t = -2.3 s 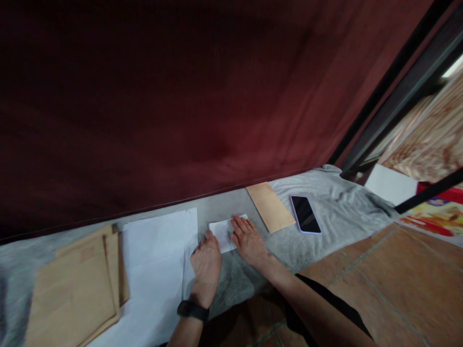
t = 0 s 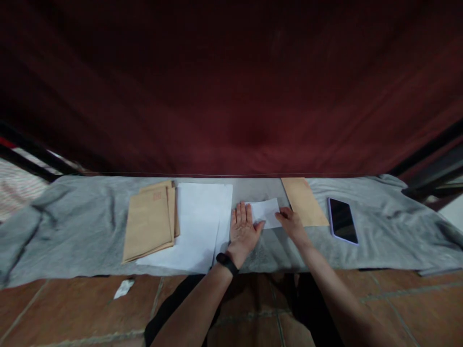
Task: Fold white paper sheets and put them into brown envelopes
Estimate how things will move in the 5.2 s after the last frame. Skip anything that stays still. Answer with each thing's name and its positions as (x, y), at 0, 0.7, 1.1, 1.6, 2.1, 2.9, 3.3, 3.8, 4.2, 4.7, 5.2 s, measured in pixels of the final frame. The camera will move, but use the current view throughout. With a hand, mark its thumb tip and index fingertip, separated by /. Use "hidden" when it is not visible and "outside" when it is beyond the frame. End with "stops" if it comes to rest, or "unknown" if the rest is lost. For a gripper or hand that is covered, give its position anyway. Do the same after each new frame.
folded white paper sheet: (262, 214) (267, 213) (268, 220) (267, 222) (269, 223) (265, 221) (267, 217) (263, 219) (262, 221) stops
left hand: (261, 222)/(247, 205) (261, 215)/(265, 213) (253, 221)/(252, 207) (274, 239)/(268, 218) (271, 239)/(269, 219) (252, 230)/(252, 214) (261, 230)/(265, 213) (255, 230)/(252, 213) stops
right hand: (276, 212)/(275, 215) (275, 215)/(271, 202) (281, 214)/(281, 202) (274, 215)/(273, 200) (263, 228)/(261, 213) (271, 231)/(275, 214) (272, 222)/(275, 211) (263, 224)/(265, 209) (271, 225)/(275, 209) (270, 247)/(270, 226) (271, 246)/(271, 224)

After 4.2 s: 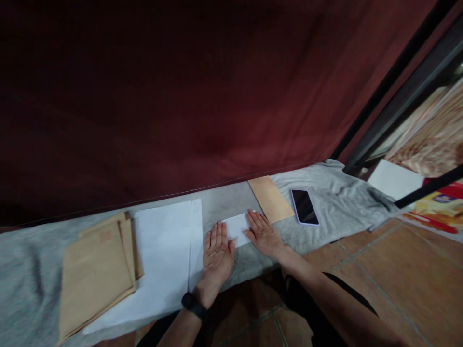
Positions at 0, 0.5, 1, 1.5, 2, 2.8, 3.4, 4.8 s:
folded white paper sheet: (237, 230) (240, 229) (239, 231) (241, 230) (241, 217) (236, 233) stops
left hand: (230, 241)/(223, 226) (230, 243)/(224, 225) (231, 244)/(224, 227) (223, 236)/(216, 224) (221, 227)/(223, 221) (243, 239)/(241, 222) (254, 258)/(248, 235) (238, 250)/(224, 233)
right hand: (246, 231)/(247, 214) (248, 254)/(244, 233) (249, 253)/(245, 231) (241, 248)/(241, 231) (251, 214)/(245, 214) (259, 229)/(255, 230) (260, 230)/(257, 234) (253, 240)/(250, 223)

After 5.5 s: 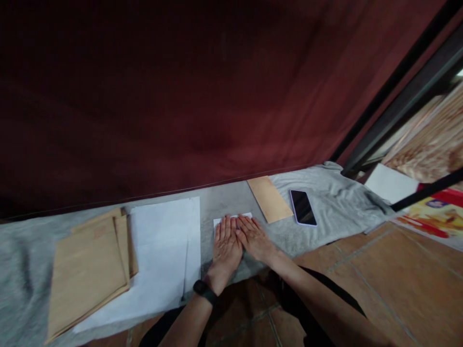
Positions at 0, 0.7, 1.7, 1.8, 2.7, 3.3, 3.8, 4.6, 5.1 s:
left hand: (236, 237)/(235, 220) (233, 242)/(224, 224) (222, 243)/(219, 226) (222, 243)/(218, 227) (250, 251)/(250, 232) (223, 233)/(217, 221) (220, 231)/(210, 218) (218, 233)/(207, 212) (217, 234)/(210, 212)
right hand: (239, 234)/(236, 221) (254, 238)/(251, 222) (254, 258)/(254, 234) (254, 258)/(254, 234) (246, 266)/(249, 242) (244, 258)/(248, 240) (241, 247)/(241, 231) (251, 223)/(251, 225) (247, 226)/(243, 217)

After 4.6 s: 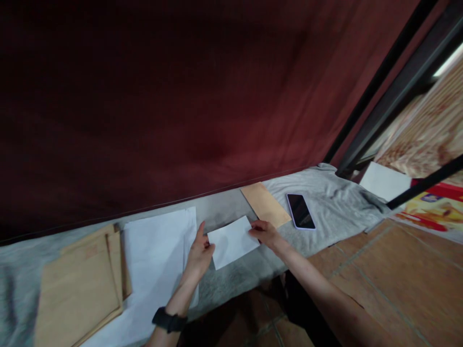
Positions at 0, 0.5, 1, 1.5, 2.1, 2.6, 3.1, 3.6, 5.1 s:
left hand: (215, 244)/(203, 222) (214, 244)/(207, 222) (209, 245)/(207, 225) (240, 255)/(227, 237) (239, 258)/(221, 238) (238, 261)/(231, 243) (217, 239)/(218, 237) (216, 245)/(218, 246) (238, 259)/(221, 239)
right hand: (248, 230)/(249, 232) (245, 234)/(241, 225) (229, 257)/(222, 241) (237, 252)/(229, 236) (246, 247)/(247, 228) (251, 257)/(240, 242) (251, 229)/(253, 236) (251, 230)/(246, 217) (244, 254)/(244, 233)

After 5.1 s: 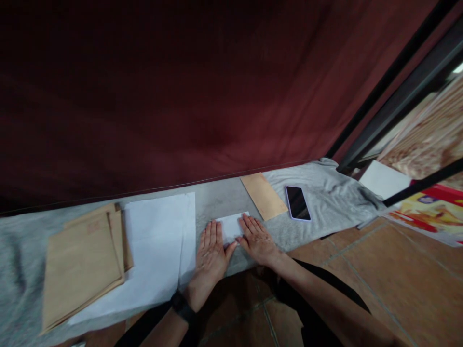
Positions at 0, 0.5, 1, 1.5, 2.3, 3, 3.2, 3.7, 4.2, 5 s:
left hand: (234, 243)/(218, 224) (233, 244)/(218, 224) (231, 245)/(217, 225) (243, 262)/(240, 237) (246, 269)/(239, 242) (230, 245)/(226, 226) (226, 239)/(221, 222) (218, 238)/(211, 222) (225, 250)/(229, 235) (219, 225)/(219, 225)
right hand: (240, 239)/(240, 220) (247, 240)/(249, 221) (242, 255)/(243, 231) (246, 253)/(245, 231) (242, 247)/(237, 230) (235, 240)/(232, 224) (236, 238)/(234, 222) (243, 236)/(245, 217) (241, 246)/(236, 228) (248, 214)/(251, 223)

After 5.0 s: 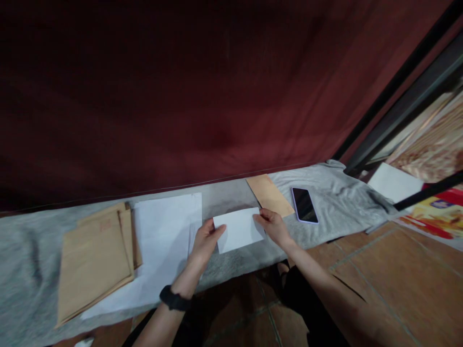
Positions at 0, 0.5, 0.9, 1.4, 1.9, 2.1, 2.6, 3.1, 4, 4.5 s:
left hand: (227, 225)/(226, 225) (220, 229)/(220, 223) (221, 233)/(220, 218) (252, 258)/(237, 231) (247, 263)/(229, 233) (246, 262)/(227, 234) (231, 239)/(225, 228) (232, 240)/(232, 223) (234, 244)/(221, 226) (233, 245)/(222, 227)
right hand: (255, 215)/(257, 224) (234, 248)/(229, 231) (242, 243)/(237, 228) (246, 244)/(241, 227) (253, 246)/(253, 224) (255, 245)/(255, 223) (241, 241)/(238, 226) (232, 236)/(230, 222) (248, 238)/(250, 218) (247, 251)/(245, 229)

